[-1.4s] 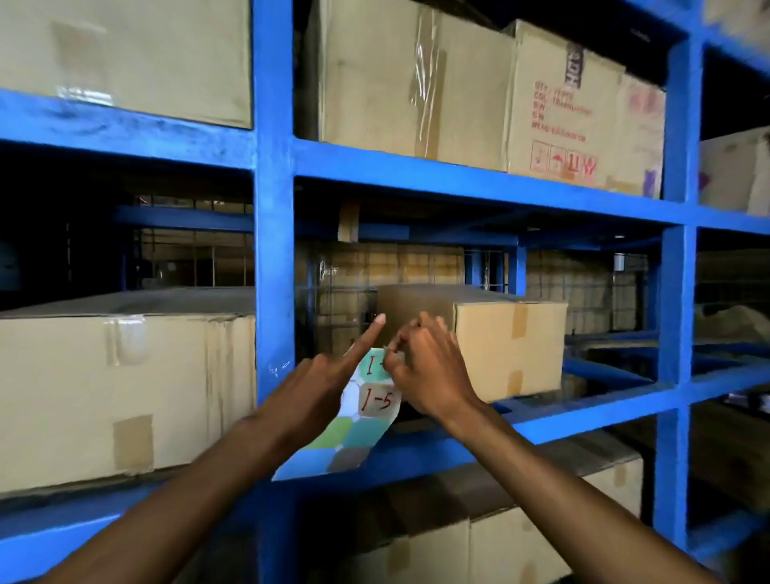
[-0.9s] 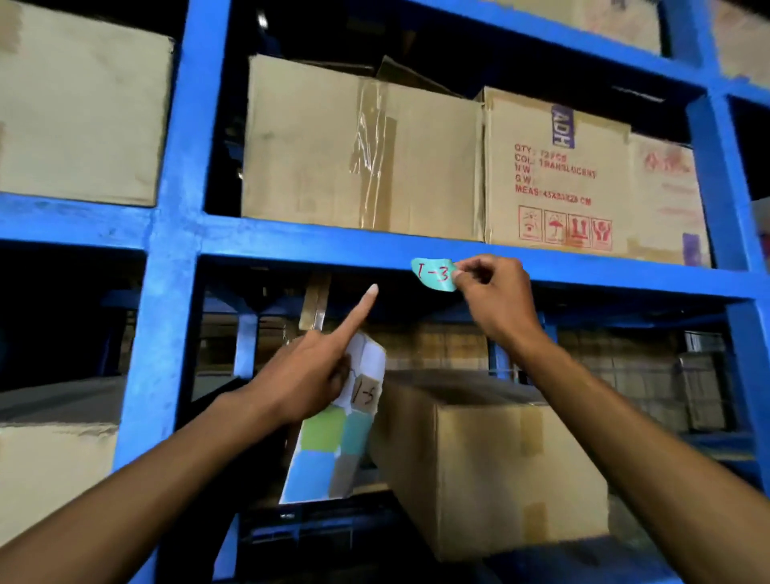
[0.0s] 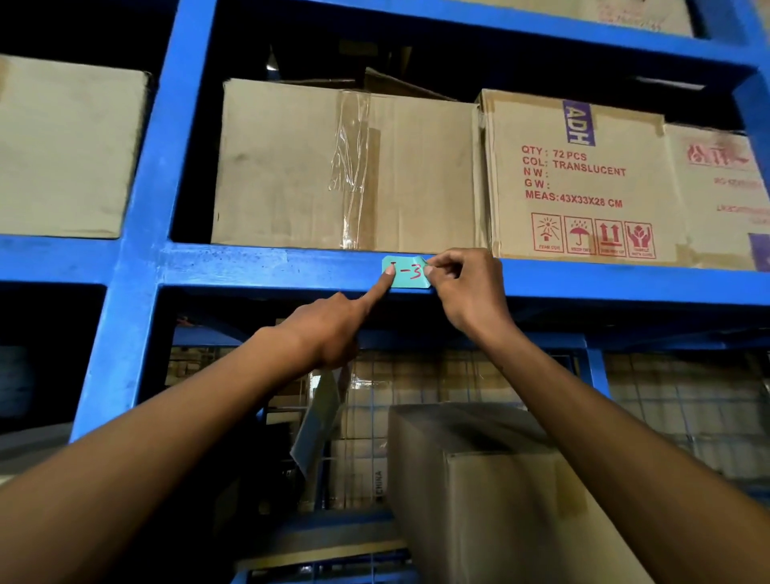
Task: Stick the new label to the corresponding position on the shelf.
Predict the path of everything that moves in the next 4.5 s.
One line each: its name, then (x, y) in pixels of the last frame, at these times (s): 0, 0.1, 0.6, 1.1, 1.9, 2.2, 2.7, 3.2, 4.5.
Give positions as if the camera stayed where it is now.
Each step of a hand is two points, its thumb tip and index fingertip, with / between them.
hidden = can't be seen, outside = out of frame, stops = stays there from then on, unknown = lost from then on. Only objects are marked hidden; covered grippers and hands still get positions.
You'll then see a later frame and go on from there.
multicolored sticker sheet: (322, 415) (326, 418) (324, 415) (322, 437) (390, 448) (427, 502) outside outside outside
tan label marked I-5: hidden hidden hidden hidden (413, 415) (442, 454) (408, 570) outside outside
left hand: (352, 329)/(394, 257) (353, 330)/(392, 257) (353, 328)/(391, 255) (348, 348)/(386, 267) (367, 384)/(374, 307) (386, 429)/(379, 350) (341, 521)/(343, 428) outside outside
right hand: (430, 263)/(428, 264) (429, 264)/(426, 265) (450, 262)/(456, 238) (428, 306)/(424, 255) (454, 368)/(438, 332) (469, 459)/(462, 410) (427, 558)/(427, 553) outside outside

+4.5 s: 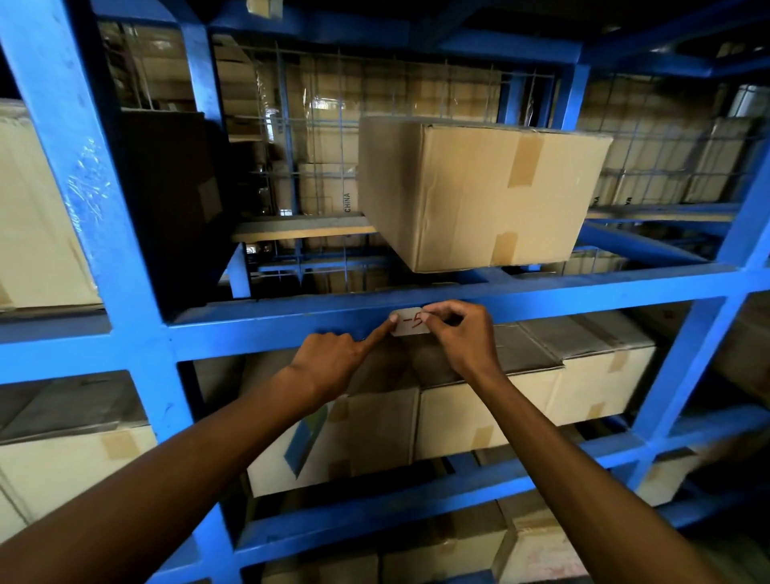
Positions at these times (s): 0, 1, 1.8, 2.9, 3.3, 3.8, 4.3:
multicolored sticker sheet: (307, 431) (306, 430) (295, 433) (317, 424) (283, 451) outside hidden
left hand: (351, 352)/(397, 302) (351, 351)/(397, 303) (352, 353)/(399, 317) (337, 369)/(374, 313) (298, 392)/(301, 318) outside/(348, 454) unknown
right hand: (426, 313)/(427, 305) (441, 309)/(441, 307) (423, 315)/(435, 348) (428, 307)/(413, 335) (390, 362)/(369, 400) outside unknown

